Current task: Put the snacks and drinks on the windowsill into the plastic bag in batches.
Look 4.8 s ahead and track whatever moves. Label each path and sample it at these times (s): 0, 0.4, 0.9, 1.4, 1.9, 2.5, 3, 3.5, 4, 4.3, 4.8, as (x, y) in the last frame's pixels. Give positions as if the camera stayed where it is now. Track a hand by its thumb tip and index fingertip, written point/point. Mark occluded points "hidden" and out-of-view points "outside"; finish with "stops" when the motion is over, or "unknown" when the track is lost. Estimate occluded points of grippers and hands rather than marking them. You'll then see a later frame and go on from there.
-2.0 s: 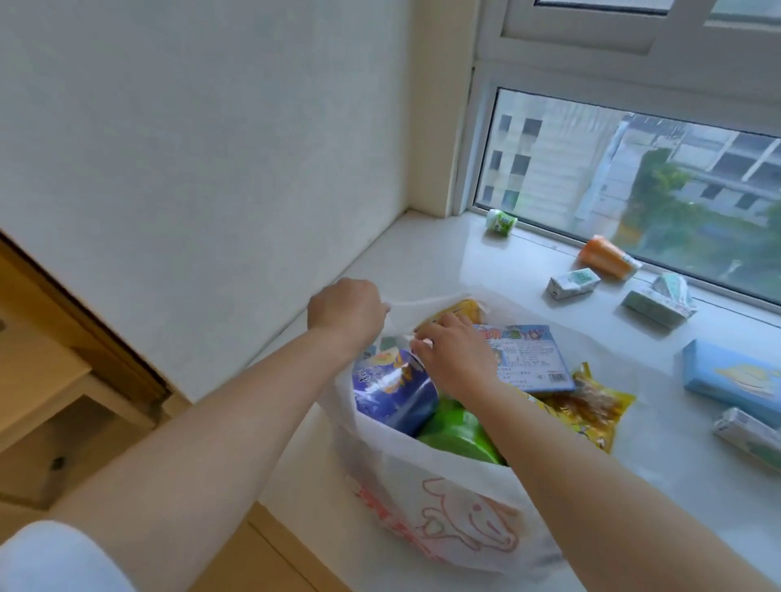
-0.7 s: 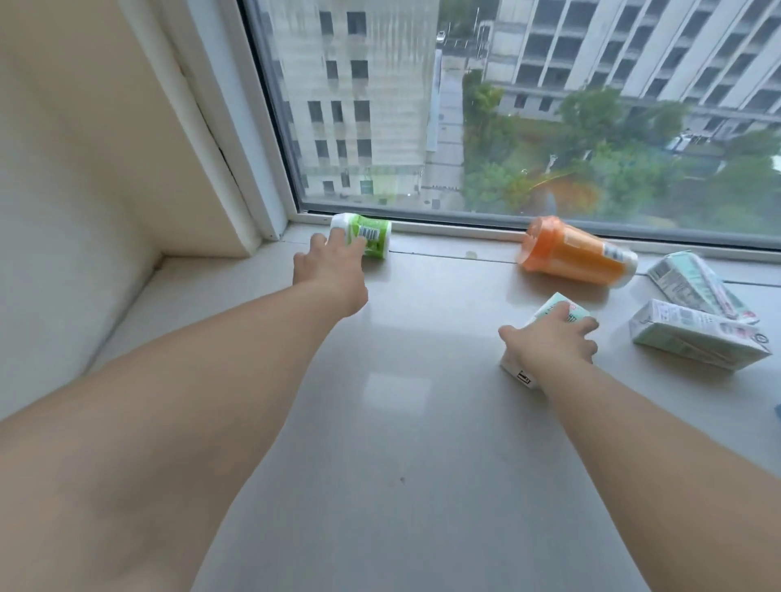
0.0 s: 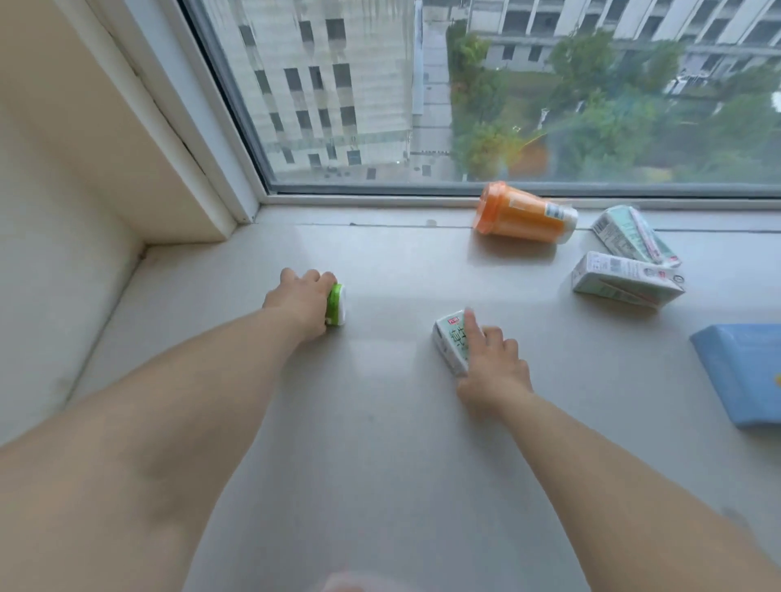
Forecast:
small green bottle with white cap: (327, 304) (346, 365) hidden outside hidden hidden hidden hidden hidden hidden hidden
white and green milk carton: (459, 343) (587, 454) hidden hidden hidden hidden hidden hidden hidden hidden hidden
light blue biscuit box: (747, 370) (747, 370) (747, 370) (747, 370) (747, 370) (747, 370) (747, 370) (762, 364) (750, 339) outside outside
left hand: (319, 316)/(326, 282) (411, 392)/(340, 291) unknown
right hand: (467, 369)/(471, 301) (543, 455)/(523, 365) unknown

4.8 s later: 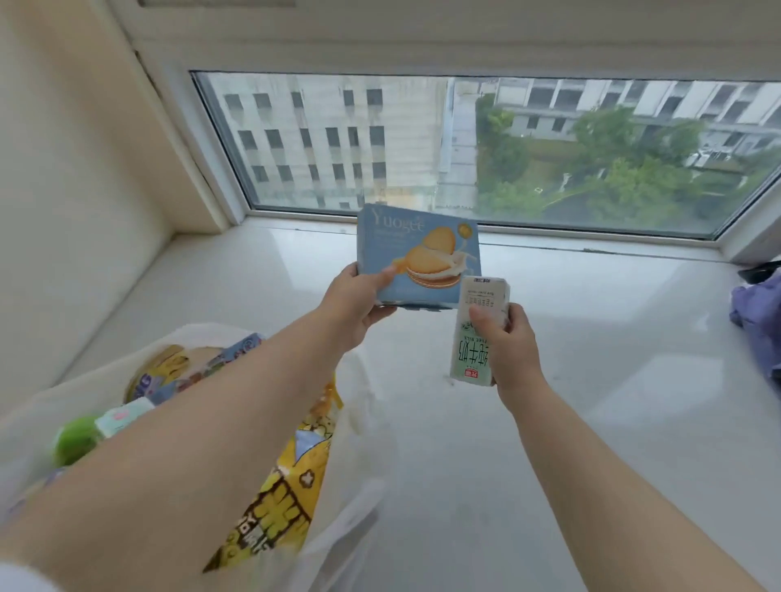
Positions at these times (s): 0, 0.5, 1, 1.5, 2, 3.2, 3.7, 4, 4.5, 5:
white and green milk carton: (480, 330) (289, 401) (237, 444) (248, 418) hidden hidden hidden hidden hidden hidden
light blue biscuit box: (419, 256) (139, 307) (62, 421) (67, 461) (99, 452) hidden hidden hidden hidden hidden
orange drink cup: (391, 229) (391, 229) (391, 229) (391, 229) (391, 229) (391, 229) (388, 225) (382, 230) (373, 278) (362, 315)
pair of white and green milk cartons: (443, 256) (443, 256) (443, 256) (443, 256) (443, 256) (443, 256) (438, 254) (438, 253) (437, 273) (438, 301)
left hand: (396, 270)/(386, 267) (133, 324)/(133, 311) (56, 413)/(39, 338) (101, 456)/(64, 362) (143, 492)/(170, 399) (391, 260)/(395, 249) (408, 247)/(419, 215) (402, 246)/(406, 227) (397, 267)/(387, 259) (380, 302)/(368, 290)
right hand: (472, 305)/(480, 307) (269, 366)/(292, 365) (210, 409)/(240, 410) (221, 401)/(267, 393) (230, 415)/(260, 387) (443, 279)/(445, 272) (439, 275)/(442, 245) (432, 270)/(440, 246) (428, 294)/(441, 279) (426, 308)/(439, 296)

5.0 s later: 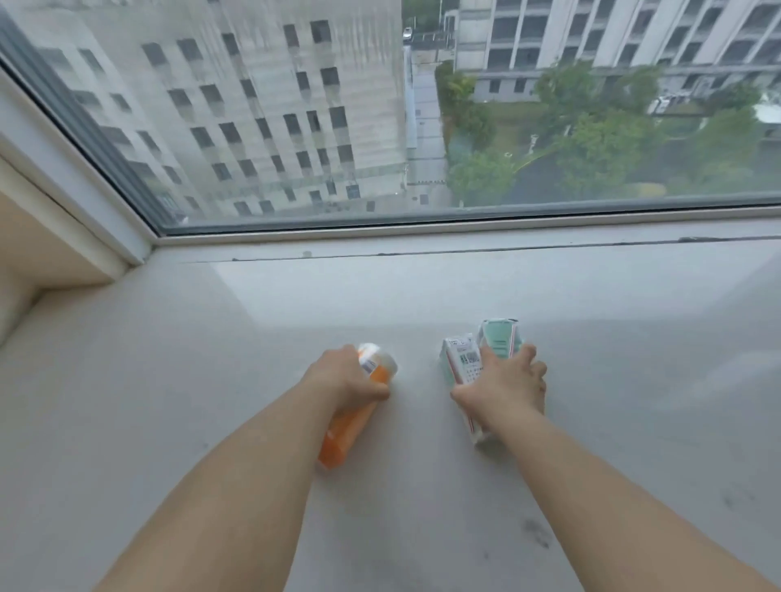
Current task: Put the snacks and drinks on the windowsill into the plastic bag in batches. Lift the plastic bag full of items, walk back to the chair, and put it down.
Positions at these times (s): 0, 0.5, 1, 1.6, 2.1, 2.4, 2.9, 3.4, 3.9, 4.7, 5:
orange drink cup: (355, 405) (281, 322) outside outside outside outside outside outside (251, 556) (251, 556) (231, 538)
pair of white and green milk cartons: (484, 370) outside hidden hidden hidden hidden hidden hidden hidden hidden hidden
left hand: (384, 385)/(359, 358) (301, 317)/(215, 236) unknown
right hand: (465, 383)/(479, 352) (336, 582)/(360, 503) unknown

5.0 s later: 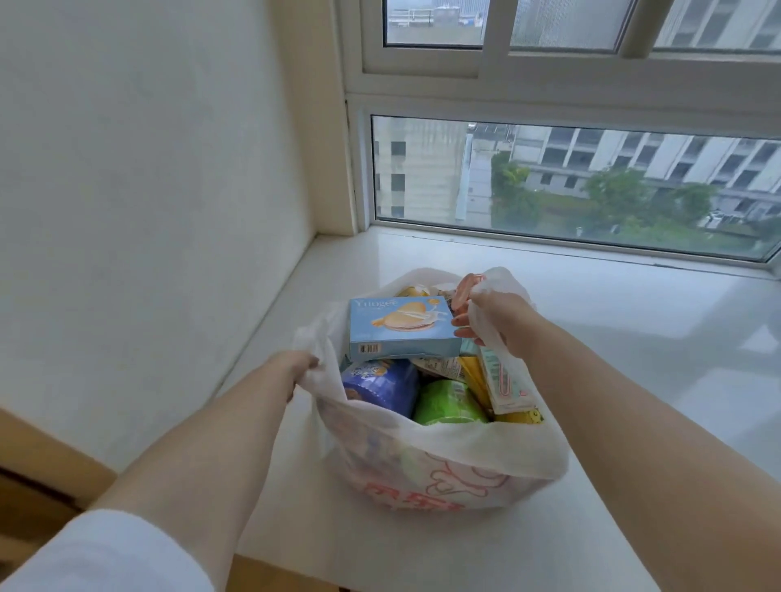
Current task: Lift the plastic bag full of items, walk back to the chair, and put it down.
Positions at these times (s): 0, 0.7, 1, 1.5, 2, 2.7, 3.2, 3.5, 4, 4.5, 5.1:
white plastic shopping bag: (433, 409) (435, 381) (473, 376) (488, 394) (485, 394) (437, 422) outside outside outside outside outside
white and green milk carton: hidden (471, 308) (532, 316) (548, 340) (549, 340) (534, 371) (515, 407) (322, 556) outside outside outside
light blue biscuit box: (404, 326) (369, 304) (418, 292) (449, 305) (452, 306) (376, 318) (356, 502) outside hidden outside outside
orange drink cup: (464, 297) (438, 279) (479, 282) (491, 300) (493, 301) (464, 306) (419, 337) (296, 471) outside outside outside
pair of white and green milk cartons: (504, 378) (444, 323) (497, 323) (521, 346) (520, 345) (455, 356) (541, 585) hidden hidden outside outside
left hand: (320, 361)/(314, 370) (318, 180)/(337, 192) (380, 132)/(397, 149) (427, 169)/(444, 183) (439, 173)/(457, 187) (356, 183)/(374, 199) (198, 243)/(242, 307) outside unknown
right hand: (473, 297)/(459, 314) (484, 143)/(468, 166) (569, 144)/(550, 154) (640, 252)/(632, 244) (615, 230)/(624, 240) (543, 161)/(528, 187) (495, 204)/(482, 232) (79, 403)/(68, 496) outside outside outside

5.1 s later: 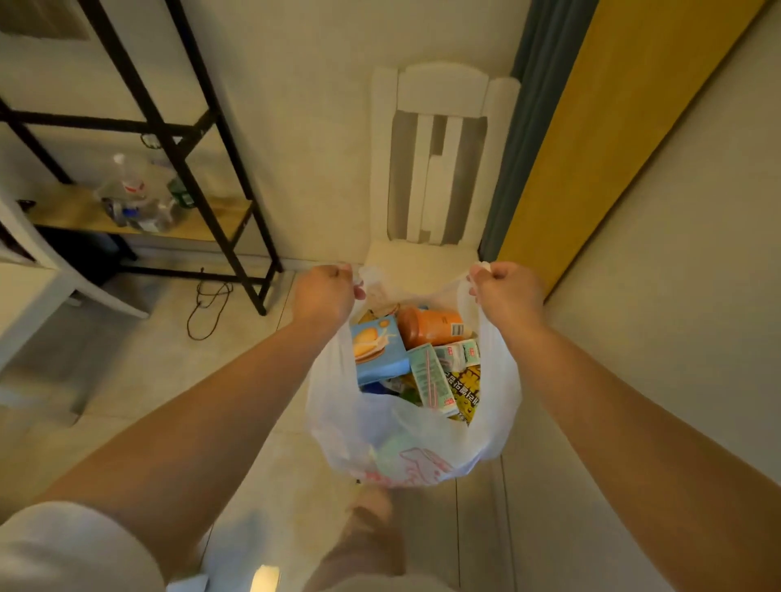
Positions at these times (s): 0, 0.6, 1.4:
white plastic shopping bag: (412, 391) (420, 224) (437, 213)
white and green milk carton: (469, 353) (462, 198) (476, 196)
light blue biscuit box: (377, 349) (400, 193) (419, 187)
orange drink cup: (431, 327) (440, 180) (456, 179)
pair of white and green milk cartons: (437, 375) (438, 213) (461, 207)
left hand: (344, 259)/(363, 285) (384, 146)/(394, 158) (393, 163)/(396, 174)
right hand: (474, 259)/(470, 279) (482, 141)/(477, 155) (485, 167)/(485, 179)

